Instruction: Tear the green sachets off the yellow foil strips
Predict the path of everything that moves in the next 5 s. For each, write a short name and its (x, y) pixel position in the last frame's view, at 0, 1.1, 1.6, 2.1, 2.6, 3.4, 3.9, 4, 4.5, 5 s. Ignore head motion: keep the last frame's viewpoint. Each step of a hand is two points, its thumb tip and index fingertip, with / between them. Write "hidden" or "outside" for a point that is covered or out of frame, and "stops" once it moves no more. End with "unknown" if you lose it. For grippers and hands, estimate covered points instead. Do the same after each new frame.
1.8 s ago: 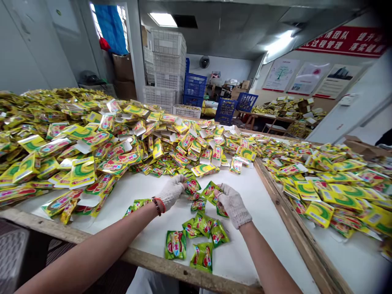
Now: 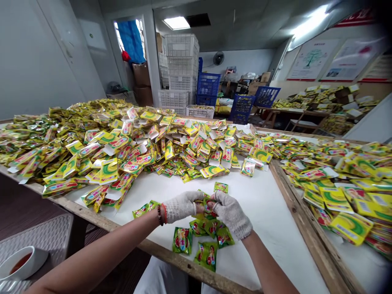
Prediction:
yellow snack box: (212, 171) (221, 170) (216, 181) (210, 195) (211, 198) (212, 201) (211, 198) (212, 201) (213, 200) (212, 193)
bunch of green sachets: (208, 206) (233, 192) (230, 187) (226, 193) (225, 193) (220, 199) (223, 199) (222, 200) hidden hidden
left hand: (206, 212)/(213, 205) (218, 177)/(215, 165) unknown
right hand: (209, 203)/(207, 203) (227, 193)/(228, 188) (232, 184)/(230, 181) (226, 190)/(228, 186) (225, 187)/(226, 191) (222, 193)/(220, 194) (221, 196)/(218, 190) (221, 195)/(217, 192) (214, 197)/(211, 199) (219, 197)/(213, 198)

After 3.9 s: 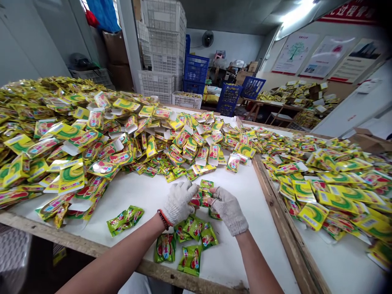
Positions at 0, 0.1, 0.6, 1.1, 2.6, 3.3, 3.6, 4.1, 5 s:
yellow-green sachets: (207, 185) (207, 185) (207, 185) (207, 185) (210, 191) (200, 194) (219, 190) (221, 189) (241, 183)
left hand: (192, 207)/(198, 189) (192, 208)/(199, 190) (199, 211)/(202, 188) (198, 200)/(195, 186) (168, 192)/(172, 185) (199, 197)/(191, 196) (207, 182)/(202, 184) (199, 176)/(202, 176) (224, 185)/(229, 177)
right hand: (206, 198)/(204, 191) (206, 198)/(203, 193) (200, 201)/(196, 202) (204, 201)/(198, 202) (212, 191)/(213, 193) (202, 193)/(205, 198) (220, 186)/(218, 185) (229, 183)/(228, 181) (251, 179)/(247, 180)

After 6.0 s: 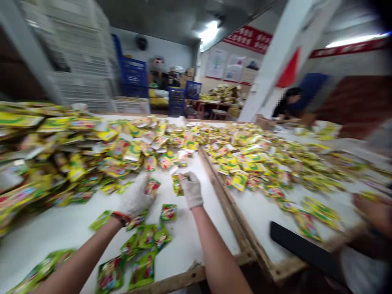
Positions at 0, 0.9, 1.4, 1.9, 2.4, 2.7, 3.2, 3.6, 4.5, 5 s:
yellow-green sachets: (178, 184) (162, 197) (163, 198) (160, 193) (162, 197) (163, 206) (163, 202) (157, 217) (161, 194) (161, 202)
yellow snack box: (152, 188) (162, 209) (161, 209) (158, 204) (156, 203) (159, 208) (161, 211) (154, 205) (157, 204) (160, 208)
left hand: (151, 196)/(149, 180) (152, 222)/(151, 203) (146, 224)/(150, 199) (145, 215)/(144, 201) (142, 218)/(143, 198) (144, 221)/(146, 201) (145, 224)/(149, 203) (137, 218)/(142, 197) (145, 216)/(143, 200) (144, 221)/(148, 200)
right hand: (178, 174)/(181, 180) (161, 197)/(160, 194) (160, 197)/(161, 195) (159, 192)/(165, 191) (160, 196)/(160, 194) (163, 201)/(161, 200) (162, 195)/(162, 194) (157, 213)/(153, 200) (160, 192)/(163, 190) (160, 198)/(160, 196)

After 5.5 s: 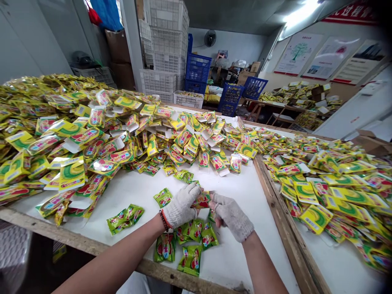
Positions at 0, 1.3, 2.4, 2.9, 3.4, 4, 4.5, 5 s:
yellow snack box: (204, 159) (204, 159) (204, 159) (204, 159) (207, 156) (199, 192) (194, 197) (198, 201)
green sachets with red print: (217, 216) (217, 216) (210, 204) (204, 206) (221, 191) (227, 189) (216, 206) (209, 200)
left hand: (195, 210)/(205, 193) (181, 175)/(181, 174) (167, 173)/(165, 173) (200, 197)/(194, 196) (208, 169)/(212, 167) (202, 200)/(202, 184) (193, 209)/(197, 191) (195, 209)/(199, 192)

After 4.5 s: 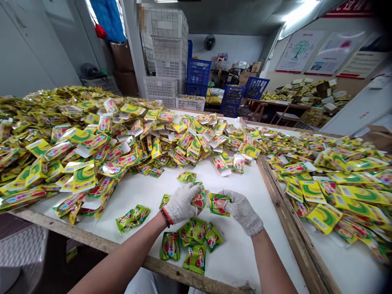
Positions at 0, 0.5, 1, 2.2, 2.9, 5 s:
green sachets with red print: (219, 204) (213, 199) hidden hidden hidden hidden
left hand: (198, 209)/(201, 191) (199, 209)/(203, 193) (197, 205)/(204, 189) (152, 166)/(153, 164) (176, 169)/(173, 163) unknown
right hand: (218, 203)/(214, 198) (212, 199)/(210, 193) (212, 198)/(208, 196) (246, 185)/(243, 182) (213, 188)/(212, 188) (228, 185)/(227, 184)

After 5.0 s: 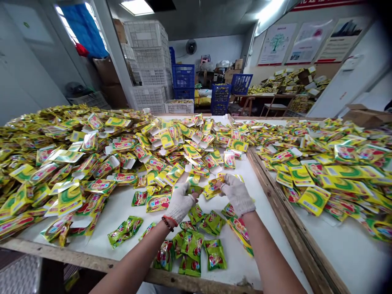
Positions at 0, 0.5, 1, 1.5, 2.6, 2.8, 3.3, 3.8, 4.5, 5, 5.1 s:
bunch of yellow sachets: (214, 187) (200, 192) (252, 172) hidden (211, 188) hidden hidden hidden hidden hidden hidden
yellow snack box: hidden (227, 180) (233, 179) (207, 173) (198, 193) (200, 195) (199, 197) (233, 168) hidden hidden hidden
small yellow sachet: hidden (241, 199) (241, 199) (241, 199) (241, 199) (241, 199) (241, 199) (241, 199) (235, 193) (211, 195) (210, 198)
right hand: (216, 183)/(216, 182) (203, 187)/(205, 188) (252, 169)/(249, 173) unknown

